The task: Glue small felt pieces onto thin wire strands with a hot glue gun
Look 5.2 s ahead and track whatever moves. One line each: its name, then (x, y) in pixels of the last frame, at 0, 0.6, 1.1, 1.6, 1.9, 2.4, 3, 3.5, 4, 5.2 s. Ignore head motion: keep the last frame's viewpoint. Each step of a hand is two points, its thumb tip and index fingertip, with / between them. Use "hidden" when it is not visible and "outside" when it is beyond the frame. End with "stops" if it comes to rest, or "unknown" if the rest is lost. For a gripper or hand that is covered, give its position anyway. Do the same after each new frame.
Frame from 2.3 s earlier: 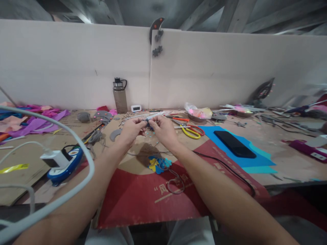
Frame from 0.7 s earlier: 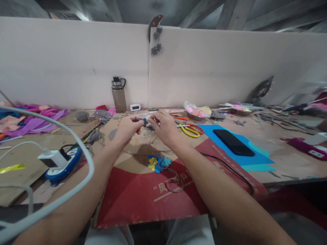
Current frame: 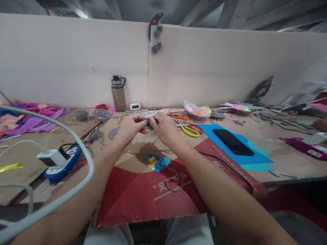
left hand: (150, 122)/(149, 123) (153, 123)/(153, 124) (154, 124)/(154, 124) (152, 125)/(153, 126) (150, 123)/(149, 124) (150, 121)/(149, 122) (150, 123)/(148, 123) (150, 122)/(150, 122) (150, 124)/(149, 124) (143, 118)/(142, 119)

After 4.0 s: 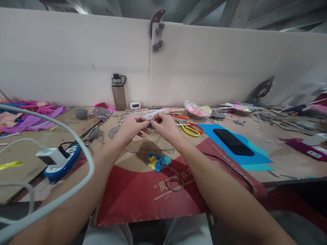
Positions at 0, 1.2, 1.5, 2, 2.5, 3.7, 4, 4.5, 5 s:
small blue-gray felt star: (150, 123) (145, 118) (125, 107) (86, 101) (88, 100) (110, 101) (128, 108) (135, 113) (142, 118)
left hand: (151, 123)/(150, 123) (144, 117)/(143, 118) (122, 107)/(122, 106) (89, 104)/(86, 101) (88, 102)/(86, 101) (108, 103)/(108, 102) (126, 108)/(126, 108) (133, 111)/(134, 110) (141, 116)/(141, 117)
right hand: (152, 121)/(152, 122) (149, 121)/(152, 126) (149, 119)/(149, 123) (159, 114)/(157, 120) (173, 131)/(174, 137) (173, 162)/(170, 165) (164, 126)/(167, 128) (160, 128)/(162, 123) (162, 131)/(166, 131)

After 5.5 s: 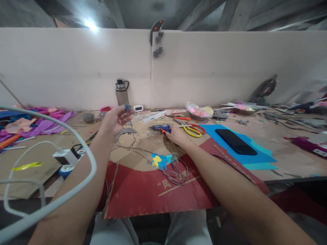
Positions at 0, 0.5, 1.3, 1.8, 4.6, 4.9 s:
small blue-gray felt star: (128, 108) (142, 116) (139, 112) (141, 113) (139, 111) (143, 114)
blue hot glue gun: (163, 129) (170, 115) (164, 115) (160, 115) (161, 131) (153, 130)
left hand: (124, 108)/(126, 107) (140, 114)/(140, 115) (137, 112)/(137, 114) (141, 112)/(139, 114) (138, 112)/(138, 112) (141, 115)/(141, 114)
right hand: (167, 132)/(168, 132) (171, 124)/(172, 121) unknown

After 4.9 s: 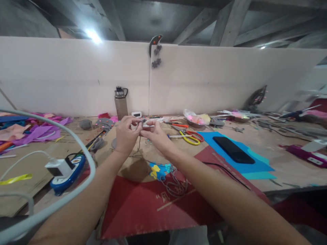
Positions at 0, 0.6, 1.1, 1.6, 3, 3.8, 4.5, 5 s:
small blue-gray felt star: (143, 122) (146, 123) (148, 125) (148, 126) (150, 129) (151, 131) (147, 130) hidden
left hand: (140, 124)/(141, 122) (145, 123)/(145, 122) (146, 127)/(147, 123) (148, 125)/(148, 127) (150, 128)/(151, 129) (151, 132)/(152, 133) (144, 132)/(145, 132) unknown
right hand: (143, 130)/(149, 124) (150, 124)/(150, 126) (153, 125)/(152, 127) (152, 127)/(151, 130) (153, 128)/(153, 128) (153, 129)/(153, 131) (151, 132)/(149, 128) (150, 132)/(149, 135)

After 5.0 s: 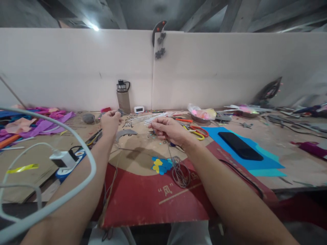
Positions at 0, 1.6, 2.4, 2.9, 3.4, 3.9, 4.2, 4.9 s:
small blue-gray felt star: hidden (144, 118) (138, 112) (138, 112) (142, 116) stops
blue hot glue gun: (155, 134) (155, 134) (155, 134) (160, 126) (166, 116) (163, 118) stops
right hand: (152, 125)/(151, 129) (151, 128)/(149, 127) (167, 122)/(168, 125) unknown

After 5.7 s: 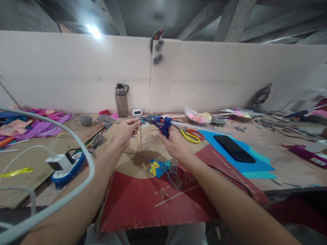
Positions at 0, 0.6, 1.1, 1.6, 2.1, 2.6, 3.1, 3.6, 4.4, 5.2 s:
small blue-gray felt star: (143, 120) (140, 118) (140, 120) (143, 122) (145, 122) (148, 122) (147, 123) (147, 124) (149, 125) (149, 128)
blue hot glue gun: (160, 123) (161, 123) (165, 131) (175, 142) (175, 142) (175, 142) (175, 142) (175, 142) hidden hidden
left hand: (144, 121)/(142, 123) (140, 119)/(138, 120) (140, 121)/(139, 121) (142, 123)/(142, 122) (147, 123)/(146, 121) (149, 123)/(149, 123) (149, 123)/(148, 123) (148, 123)/(148, 125) (148, 124)/(149, 126) (150, 129)/(149, 130)
right hand: (159, 133)/(157, 124) (159, 133)/(159, 128) (163, 136)/(166, 137) (144, 127)/(151, 123) (150, 123)/(149, 124) (151, 121)/(151, 127) (151, 121)/(150, 127) (151, 121)/(149, 128) (151, 122)/(151, 123) (150, 125)/(151, 127)

